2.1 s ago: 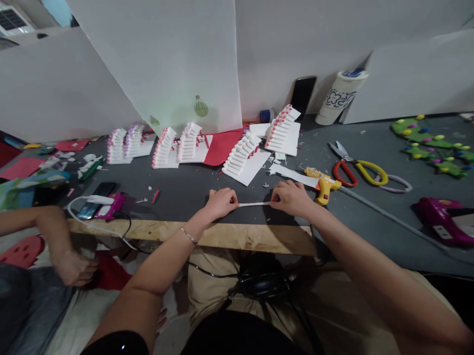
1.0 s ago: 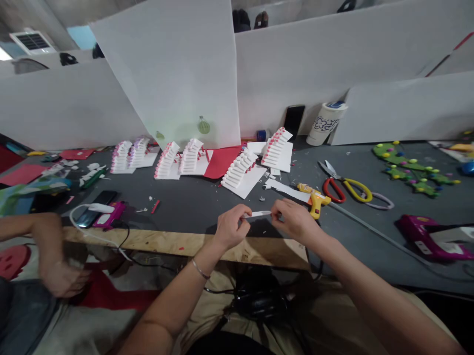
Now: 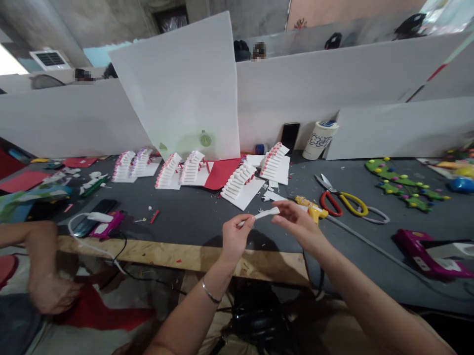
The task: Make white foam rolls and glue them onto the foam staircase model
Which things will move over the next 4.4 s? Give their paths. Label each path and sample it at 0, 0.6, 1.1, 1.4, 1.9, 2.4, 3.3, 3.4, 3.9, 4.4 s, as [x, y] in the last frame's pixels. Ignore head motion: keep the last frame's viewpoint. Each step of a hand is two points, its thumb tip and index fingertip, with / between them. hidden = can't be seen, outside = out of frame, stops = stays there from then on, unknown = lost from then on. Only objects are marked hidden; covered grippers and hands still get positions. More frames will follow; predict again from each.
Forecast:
white foam strip: [263, 214] [271, 217] [270, 223] [270, 223] [270, 221] [271, 214] [273, 215] [273, 215] [271, 215] [264, 224]
left hand: [254, 219]/[256, 221] [256, 232]/[256, 228] [253, 227]/[252, 230] [256, 229]/[258, 229] [258, 234]/[256, 239] [258, 240]/[252, 245] [256, 233]/[254, 234] [256, 232]/[253, 235] [259, 234]/[255, 239] [262, 246]/[258, 248]
right hand: [271, 219]/[270, 210] [271, 217]/[269, 217] [270, 221]/[268, 222] [269, 222]/[267, 223] [269, 216]/[268, 218] [272, 209]/[270, 211] [275, 210]/[274, 212] [275, 211]/[273, 212] [274, 210]/[272, 212] [259, 221]/[259, 224]

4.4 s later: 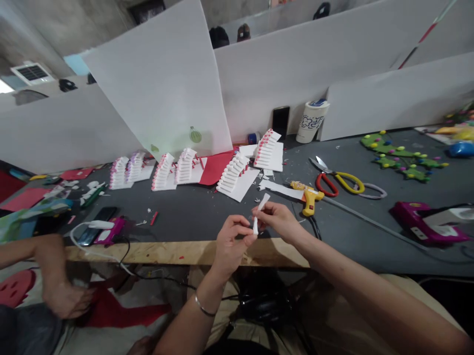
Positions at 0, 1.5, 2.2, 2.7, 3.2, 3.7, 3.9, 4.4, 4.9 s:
white foam strip: [257, 214] [245, 231] [248, 234] [250, 228] [248, 229] [249, 228] [249, 225] [251, 223] [252, 221]
left hand: [256, 235]/[253, 238] [233, 218]/[230, 217] [237, 220]/[238, 218] [239, 218]/[244, 216] stops
right hand: [252, 212]/[254, 214] [245, 230]/[238, 229] [247, 234]/[237, 224] [248, 228]/[237, 220] [248, 231]/[238, 227] [250, 227]/[239, 220] [249, 223]/[240, 217] [253, 222]/[242, 215] [255, 222]/[245, 220]

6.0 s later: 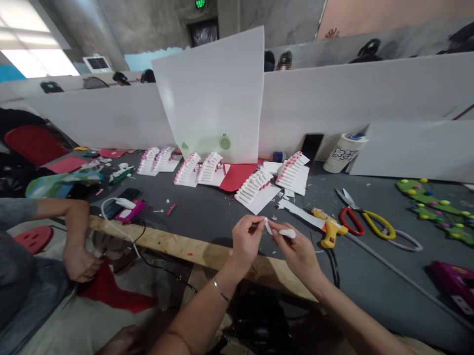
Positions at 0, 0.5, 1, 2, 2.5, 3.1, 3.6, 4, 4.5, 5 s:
white foam strip: [273, 231] [269, 233] [269, 232] [274, 229] [274, 229] [271, 229] [281, 227] [285, 228] [284, 226] [282, 230]
left hand: [263, 222]/[266, 221] [265, 224]/[263, 222] [261, 225]/[260, 224] [264, 222]/[268, 219] [267, 223]/[266, 221] [263, 228]/[263, 224] [270, 221]/[271, 218] [273, 224]/[272, 222] [271, 224]/[272, 221] [277, 230]/[269, 226]

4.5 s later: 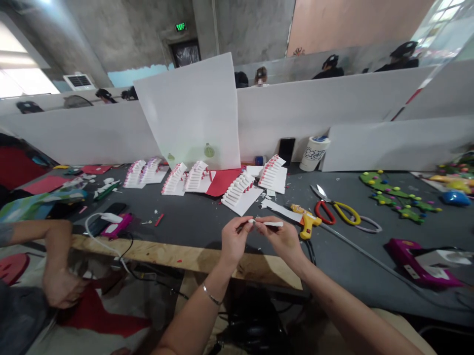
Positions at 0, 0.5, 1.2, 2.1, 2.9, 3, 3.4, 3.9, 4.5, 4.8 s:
white foam strip: [263, 223] [262, 227] [262, 227] [265, 231] [261, 232] [258, 231] [259, 233] [259, 232] [255, 237] [258, 240]
left hand: [251, 223]/[253, 220] [257, 227]/[251, 225] [257, 226]/[252, 227] [253, 236]/[260, 227] [254, 234]/[253, 232] [254, 233]/[252, 232] [257, 237]/[253, 229] [257, 236]/[256, 231] [260, 240]/[253, 239] [261, 241]/[253, 242]
right hand: [257, 224]/[255, 224] [256, 228]/[251, 227] [257, 228]/[255, 228] [255, 232]/[257, 237] [258, 233]/[255, 233] [258, 234]/[253, 234] [259, 235]/[252, 236] [258, 232]/[258, 233] [257, 237]/[254, 239] [255, 239]/[256, 242]

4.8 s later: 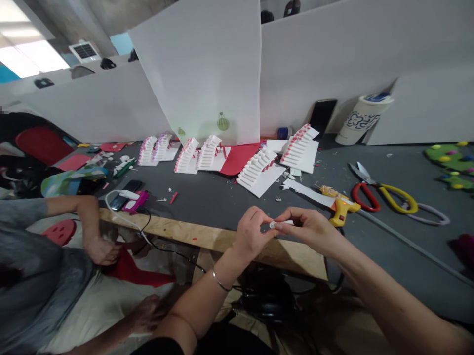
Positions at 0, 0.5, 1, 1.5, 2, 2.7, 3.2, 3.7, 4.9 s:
white foam strip: [278, 225] [282, 224] [277, 219] [278, 214] [271, 212] [266, 207] [265, 208] [267, 211] [267, 212]
yellow hot glue gun: [341, 204] [341, 204] [341, 204] [341, 204] [341, 204] [341, 204] [341, 204] [340, 196] [373, 172]
flat white foam strip: [310, 193] [310, 193] [310, 193] [310, 193] [310, 193] [310, 193] [310, 193] [310, 193] [326, 184]
left hand: [282, 227]/[271, 226] [279, 228]/[283, 218] [277, 223]/[279, 219] [277, 220]/[276, 216] [270, 217]/[270, 214] [264, 212]/[266, 213] [263, 213]/[265, 213] [264, 216]/[266, 217] [264, 217]/[265, 218]
right hand: [274, 225]/[275, 227] [278, 225]/[284, 225] [284, 215]/[285, 217] [326, 193]/[326, 197] [392, 198]/[396, 198] [392, 197]/[396, 196] [348, 194]/[362, 205] [342, 200]/[345, 211] [346, 185]/[354, 181]

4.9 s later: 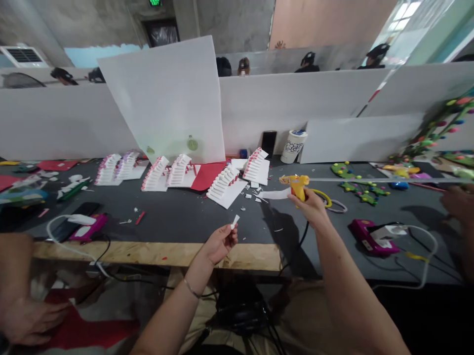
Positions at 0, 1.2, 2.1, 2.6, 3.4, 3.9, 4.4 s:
white foam strip: [235, 222] [227, 211] [230, 212] [229, 211] [237, 217] [240, 222] [245, 227]
yellow hot glue gun: [297, 183] [250, 228] [253, 227] [253, 228] [292, 198] [287, 201] [288, 200]
left hand: [233, 227]/[234, 228] [228, 219]/[226, 213] [229, 220]/[229, 214] [228, 219]/[227, 214] [235, 224]/[236, 219] [238, 227]/[241, 222] [245, 231]/[248, 227]
right hand: [287, 194]/[293, 191] [246, 237]/[255, 239] [245, 237]/[261, 240] [245, 236]/[263, 240] [286, 194]/[288, 199] [290, 210]/[292, 210] [251, 224]/[248, 226]

